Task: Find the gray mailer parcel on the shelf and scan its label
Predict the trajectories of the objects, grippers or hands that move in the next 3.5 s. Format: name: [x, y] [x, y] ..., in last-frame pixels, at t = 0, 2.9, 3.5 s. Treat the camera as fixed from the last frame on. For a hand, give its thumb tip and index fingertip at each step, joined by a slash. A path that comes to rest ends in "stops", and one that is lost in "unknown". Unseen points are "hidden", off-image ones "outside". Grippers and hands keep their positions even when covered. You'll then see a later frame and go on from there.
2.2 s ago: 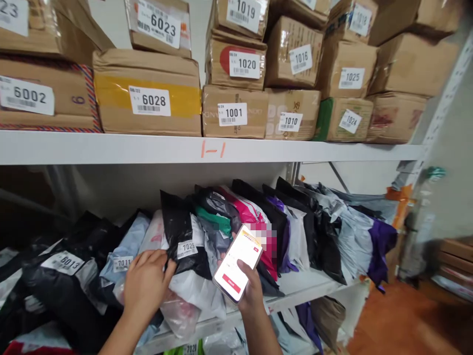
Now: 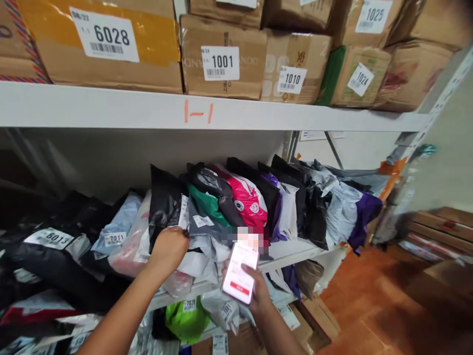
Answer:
smartphone: [241, 268] outside outside
gray mailer parcel: [197, 247] [164, 319] [237, 312]
left hand: [186, 239]/[183, 246] [92, 287]/[108, 263] outside/[219, 318]
right hand: [240, 270]/[233, 263] outside outside/[326, 333]

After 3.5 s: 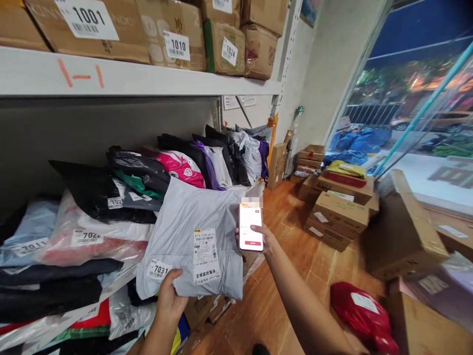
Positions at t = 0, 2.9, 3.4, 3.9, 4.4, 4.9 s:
smartphone: [251, 226] [353, 224] [344, 209] [343, 209] stops
gray mailer parcel: [194, 242] hidden [304, 192] [308, 188] [313, 183] [315, 179]
right hand: [248, 227]/[241, 220] [357, 233]/[351, 218] [345, 217]/[344, 205] [349, 209]/[345, 206] [354, 206]/[345, 207] [352, 206]/[344, 207]

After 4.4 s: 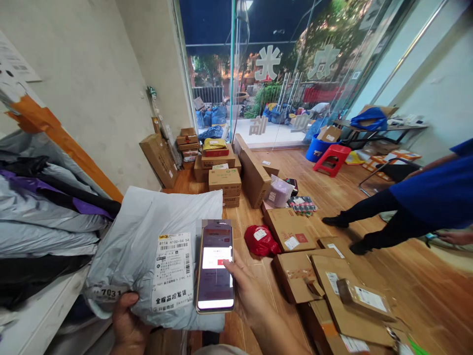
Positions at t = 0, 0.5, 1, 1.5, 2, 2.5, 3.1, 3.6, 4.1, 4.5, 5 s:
smartphone: [215, 266] [215, 259] [227, 262] [233, 270] [245, 283] [372, 184] [368, 186] [365, 186] [351, 193] [363, 199] [369, 208]
gray mailer parcel: [157, 256] [152, 242] [174, 226] [196, 211] [211, 219] [334, 152] [470, 109] stops
left hand: [133, 298]/[123, 274] [136, 286]/[139, 282] [161, 246]/[166, 225] [184, 221]/[190, 207] [193, 225]/[203, 210] [317, 154]/[320, 150] [378, 166]/[383, 176] [387, 172]/[373, 180] [374, 187]/[369, 189] [377, 187]/[375, 191] [375, 203]/[368, 195]
right hand: [224, 259]/[218, 245] [223, 249]/[219, 238] [236, 253]/[235, 238] [242, 270]/[250, 249] [254, 283]/[266, 264] [392, 178]/[384, 190] [391, 183]/[386, 191] [390, 189]/[375, 195] [374, 194]/[364, 198] [390, 200]/[373, 202] [402, 206]/[374, 204]

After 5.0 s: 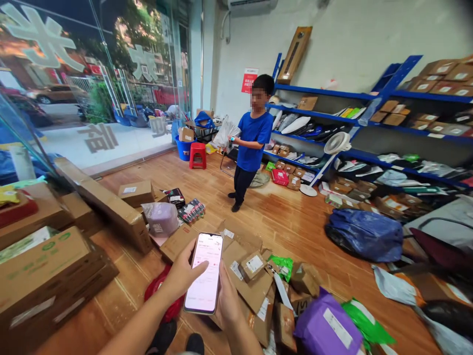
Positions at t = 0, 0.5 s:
smartphone: [204, 272] [185, 280]
left hand: [206, 261]/[203, 238] [178, 260]/[182, 244]
right hand: [221, 262]/[208, 255] [201, 263]/[190, 261]

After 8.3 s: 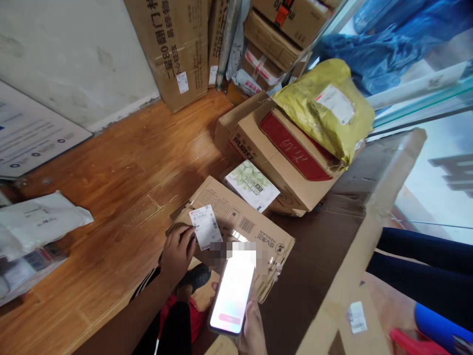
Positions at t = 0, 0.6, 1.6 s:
smartphone: [233, 291] [221, 296] outside
left hand: [193, 239]/[195, 229] [210, 252]/[216, 260] [207, 321]/[201, 320]
right hand: [249, 301]/[238, 274] [242, 297]/[232, 270] outside/[223, 333]

